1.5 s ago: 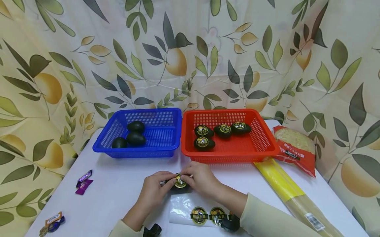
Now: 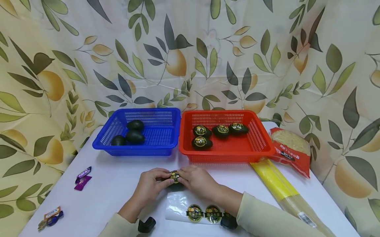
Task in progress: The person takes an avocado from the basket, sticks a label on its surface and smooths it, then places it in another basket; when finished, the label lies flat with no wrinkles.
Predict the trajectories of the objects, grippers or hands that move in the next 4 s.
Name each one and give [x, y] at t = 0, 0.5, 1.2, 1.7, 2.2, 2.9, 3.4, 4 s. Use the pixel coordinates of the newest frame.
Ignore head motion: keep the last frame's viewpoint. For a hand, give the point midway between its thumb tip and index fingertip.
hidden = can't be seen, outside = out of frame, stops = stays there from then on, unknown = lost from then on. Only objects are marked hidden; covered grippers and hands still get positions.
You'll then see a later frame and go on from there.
dark green avocado: [175, 180] [177, 181] [209, 127] [217, 132] [217, 140] [220, 143] stops
round gold and black label: [175, 176] [179, 178] [213, 122] [215, 129] [216, 137] [222, 141] stops
left hand: [180, 178] [181, 172] [192, 150] [191, 150] [192, 150] [167, 150] [145, 148] [144, 147]
right hand: [184, 176] [183, 183] [219, 126] [222, 132] [223, 141] [199, 123] [155, 122] [139, 130]

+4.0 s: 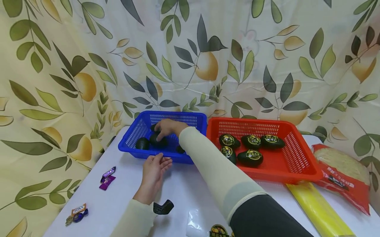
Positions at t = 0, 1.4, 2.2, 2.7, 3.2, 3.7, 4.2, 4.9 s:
dark green avocado: [158, 140] [183, 156] [219, 197] [221, 196] stops
round gold and black label: [218, 232] [218, 232] [218, 232] [218, 232] [218, 232] [216, 234] [216, 236] [220, 222]
left hand: [167, 154] [169, 154] [169, 156] [212, 211] [217, 235] [217, 235] [216, 235] [219, 233]
right hand: [163, 134] [187, 157] [223, 195] [224, 193] [224, 193] [220, 232] outside [227, 223]

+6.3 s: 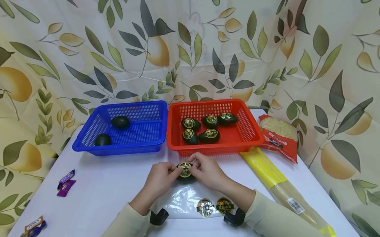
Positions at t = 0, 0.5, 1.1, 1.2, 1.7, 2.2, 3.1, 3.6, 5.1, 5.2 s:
dark green avocado: [186, 173] [185, 172] [185, 172] [185, 172] [185, 172] [184, 172] [187, 171] [207, 132] [227, 133] [227, 133]
round gold and black label: [185, 170] [184, 168] [184, 167] [185, 168] [185, 168] [183, 168] [186, 169] [209, 126] [226, 128] [226, 128]
left hand: [186, 172] [185, 168] [190, 166] [192, 166] [191, 166] [186, 169] [184, 163] [186, 148] [177, 150] [165, 149]
right hand: [196, 165] [197, 166] [192, 167] [191, 167] [190, 165] [191, 168] [190, 172] [213, 130] [214, 122] [203, 119]

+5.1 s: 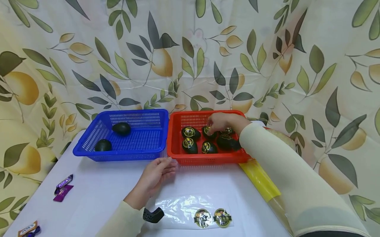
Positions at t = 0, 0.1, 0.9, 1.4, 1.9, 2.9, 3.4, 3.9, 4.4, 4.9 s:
dark green avocado: [121, 129] [121, 129] [121, 129] [123, 128] [122, 133] [140, 124] [170, 146] [198, 177] [202, 180] [203, 179]
left hand: [177, 158] [165, 156] [139, 151] [140, 153] [141, 153] [141, 153] [141, 153] [140, 153] [145, 155] [200, 212]
right hand: [214, 131] [204, 128] [141, 123] [131, 123] [125, 135] [144, 124] [174, 146] [203, 178] [206, 181] [206, 179]

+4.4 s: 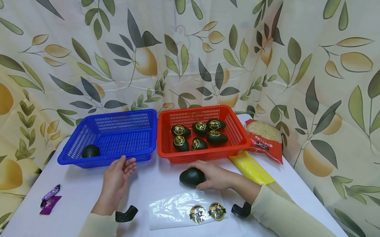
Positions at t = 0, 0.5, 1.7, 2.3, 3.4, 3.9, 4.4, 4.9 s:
round gold and black label: [198, 214] [198, 214] [196, 216] [198, 195] [197, 172] stops
left hand: [134, 157] [194, 209] [194, 210] [198, 206] [199, 175] [198, 175] [196, 173] [194, 170]
right hand: [198, 177] [197, 176] [204, 211] [203, 191] [208, 168] [206, 169] stops

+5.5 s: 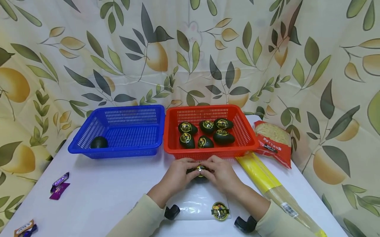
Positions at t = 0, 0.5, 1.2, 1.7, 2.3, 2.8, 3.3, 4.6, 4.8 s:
dark green avocado: [200, 173] [200, 173] [200, 172] [198, 172] [203, 164] [218, 130] [220, 138] [218, 146] hidden
round gold and black label: [200, 171] [201, 169] [200, 169] [199, 169] [207, 161] [222, 126] [220, 134] hidden hidden
left hand: [208, 167] [205, 169] [203, 168] [195, 161] [186, 149] [185, 150] [184, 149] [175, 152] [150, 150]
right hand: [206, 168] [210, 169] [205, 168] [204, 171] [209, 161] [224, 130] [225, 137] [198, 130] [180, 130]

